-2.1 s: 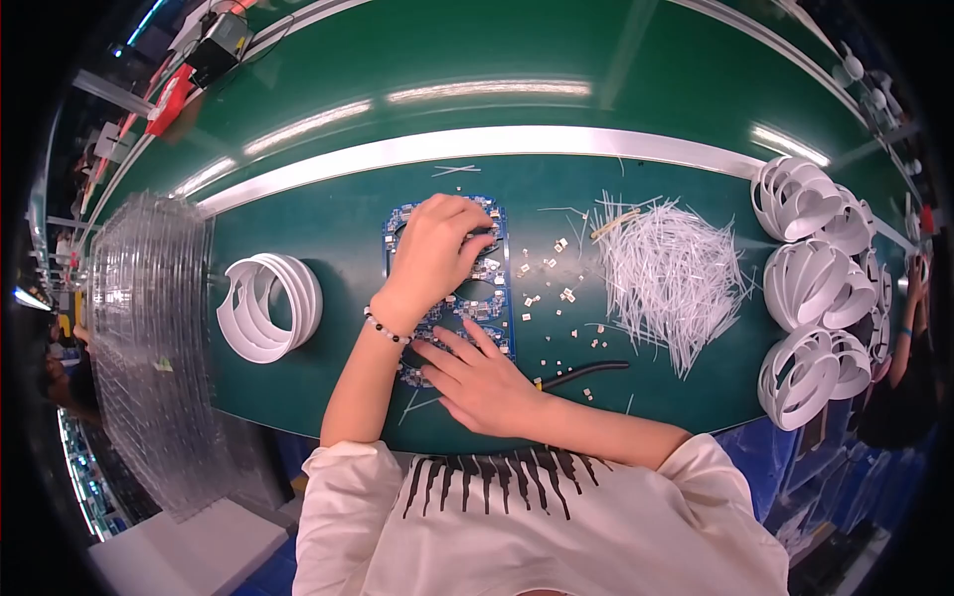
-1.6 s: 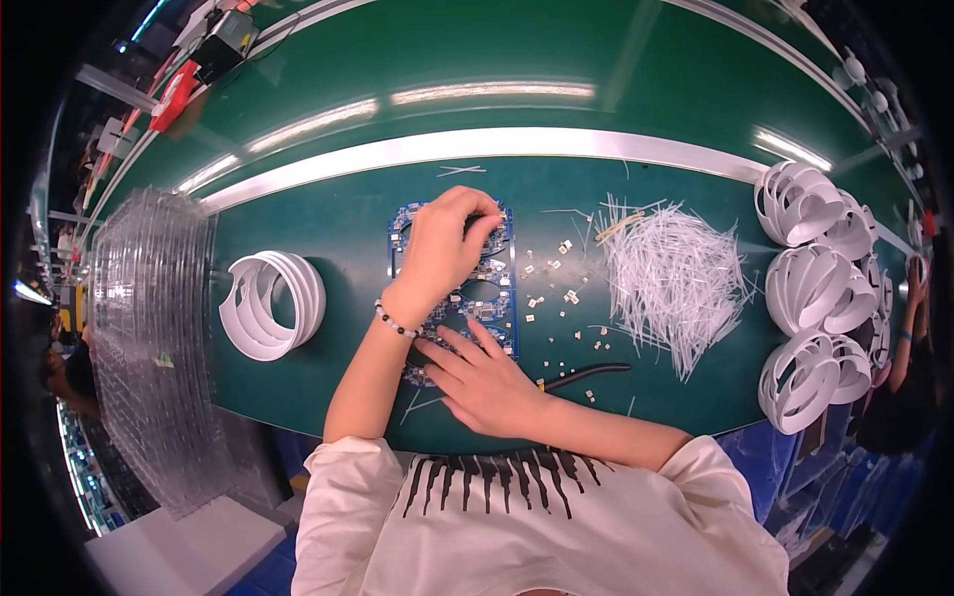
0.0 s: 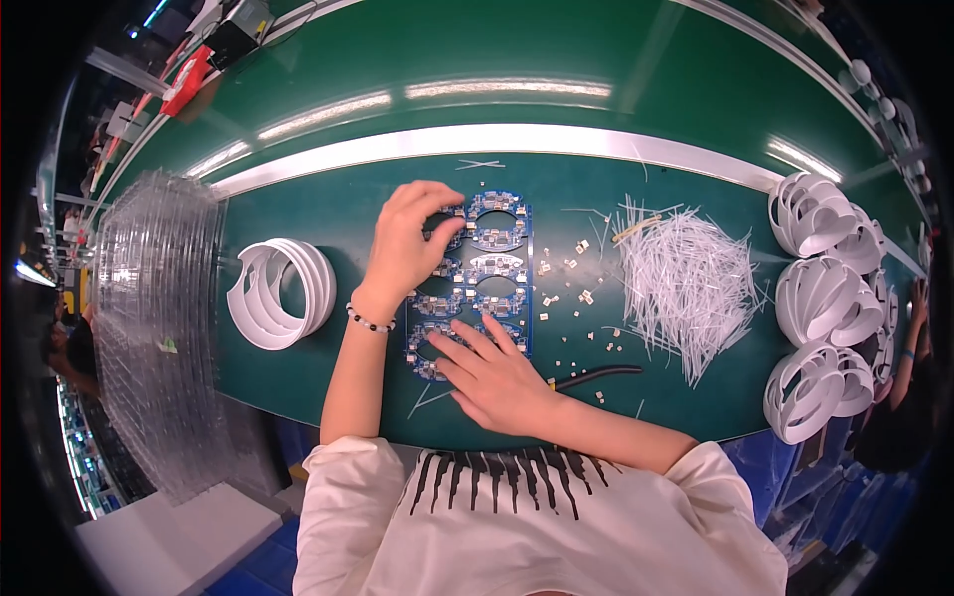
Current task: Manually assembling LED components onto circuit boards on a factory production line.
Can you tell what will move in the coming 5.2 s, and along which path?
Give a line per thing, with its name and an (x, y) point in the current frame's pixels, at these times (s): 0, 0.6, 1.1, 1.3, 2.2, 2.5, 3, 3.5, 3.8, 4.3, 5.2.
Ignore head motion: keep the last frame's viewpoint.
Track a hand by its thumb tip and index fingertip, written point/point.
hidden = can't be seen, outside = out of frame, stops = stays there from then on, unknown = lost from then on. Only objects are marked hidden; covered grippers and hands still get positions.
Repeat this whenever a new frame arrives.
blue circuit board panel: (470, 280) (471, 279) (472, 278) (470, 280) (470, 280) (470, 281) (469, 282) (468, 283) (459, 258) hidden hidden
left hand: (463, 223)/(460, 212) (469, 227)/(470, 218) (493, 234)/(492, 225) (508, 246)/(511, 232) (452, 216)/(452, 211) (521, 268)/(521, 258) (433, 233)/(433, 225) (470, 242)/(474, 234) (475, 260)/(486, 251) (454, 247)/(453, 243) (480, 259)/(485, 245)

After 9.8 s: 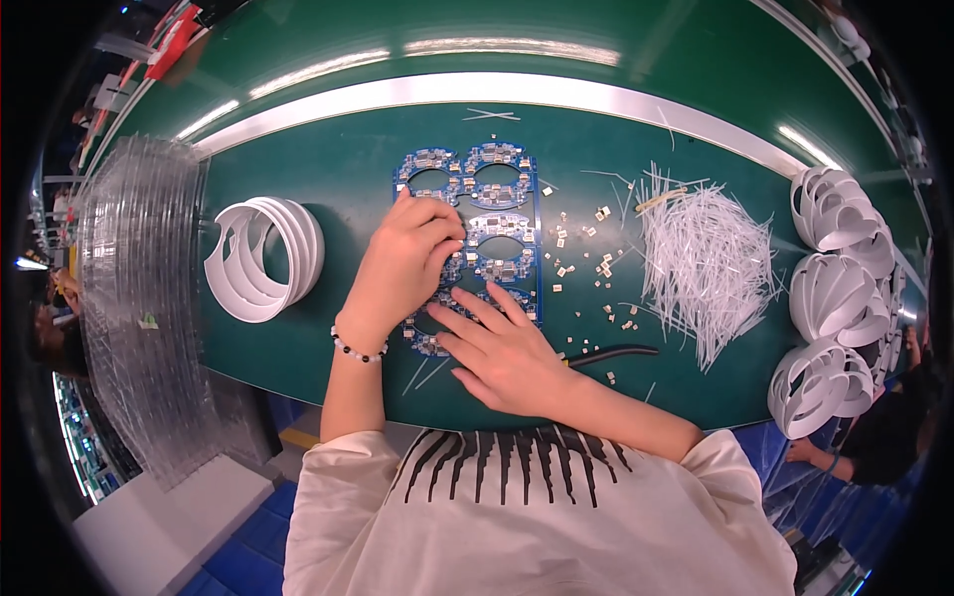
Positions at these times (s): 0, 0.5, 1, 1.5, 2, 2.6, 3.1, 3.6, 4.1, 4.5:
left hand: (453, 245)/(454, 235) (494, 248)/(498, 238) (466, 249)/(465, 242) (494, 266)/(508, 256) (465, 265)/(463, 257) (475, 263)/(477, 259) (474, 271)/(481, 255) (496, 268)/(491, 260) (475, 246)/(492, 221) (403, 249)/(403, 239)

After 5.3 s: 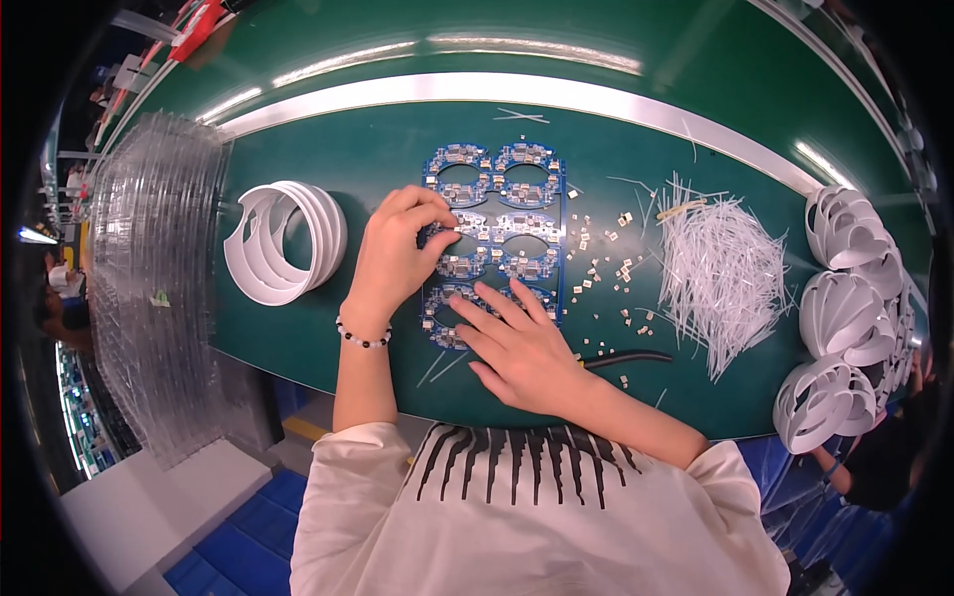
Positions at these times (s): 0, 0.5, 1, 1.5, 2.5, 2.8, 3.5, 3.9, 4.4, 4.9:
left hand: (451, 236)/(449, 222) (481, 232)/(478, 224) (428, 203)/(428, 180) (432, 181)/(433, 171) (429, 178)/(432, 166) (427, 178)/(431, 171) (438, 260)/(438, 245) (439, 248)/(441, 238) (540, 275)/(555, 245) (419, 264)/(419, 249)
right hand: (478, 366)/(465, 333) (480, 365)/(467, 330) (479, 368)/(466, 333) (480, 367)/(467, 332) (479, 365)/(466, 330) (478, 368)/(465, 333) (487, 361)/(474, 327) (488, 353)/(479, 320) (495, 362)/(476, 327) (479, 354)/(463, 319)

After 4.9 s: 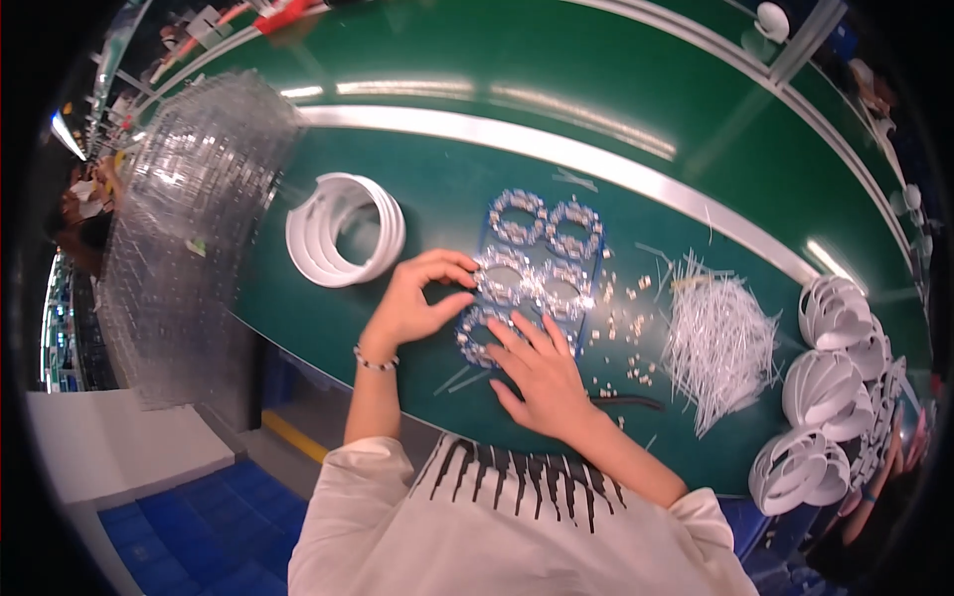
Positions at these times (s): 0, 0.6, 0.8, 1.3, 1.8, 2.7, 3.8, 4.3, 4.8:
left hand: (465, 296)/(468, 283) (473, 302)/(478, 288) (489, 298)/(493, 286) (501, 305)/(501, 298) (577, 327)/(583, 317) (536, 309)/(537, 301) (528, 317)/(534, 313) (533, 303)/(534, 303) (478, 278)/(481, 295)

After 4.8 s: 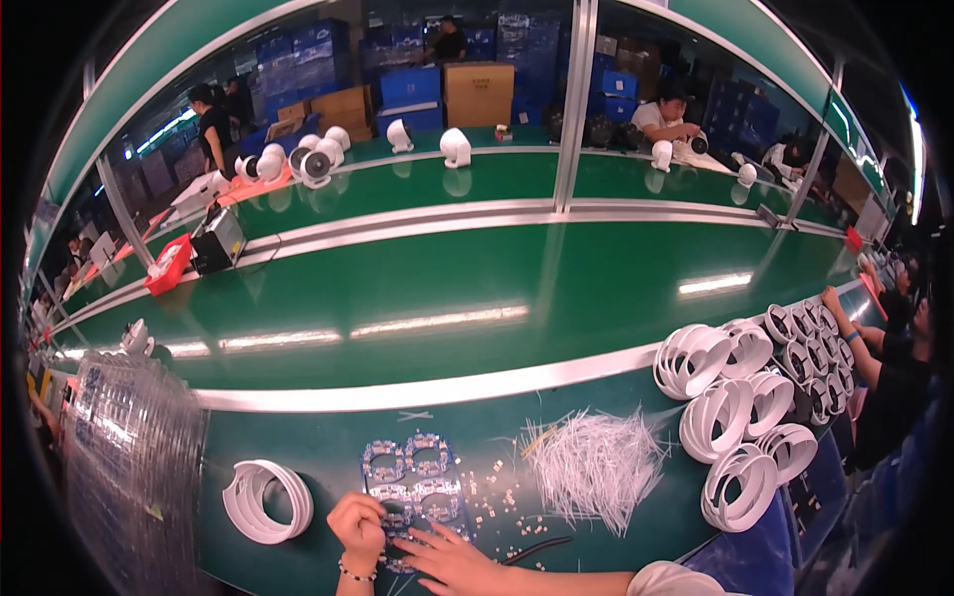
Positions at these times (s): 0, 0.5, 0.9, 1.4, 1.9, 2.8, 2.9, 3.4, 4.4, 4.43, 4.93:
left hand: (367, 508)/(374, 518) (375, 509)/(367, 528) (370, 495)/(361, 520) (383, 494)/(379, 500) (394, 511)/(395, 505) (452, 509)/(462, 498) (428, 501)/(440, 490) (411, 550)/(412, 542) (451, 536)/(456, 524) (449, 533)/(456, 520) (453, 537)/(451, 532)

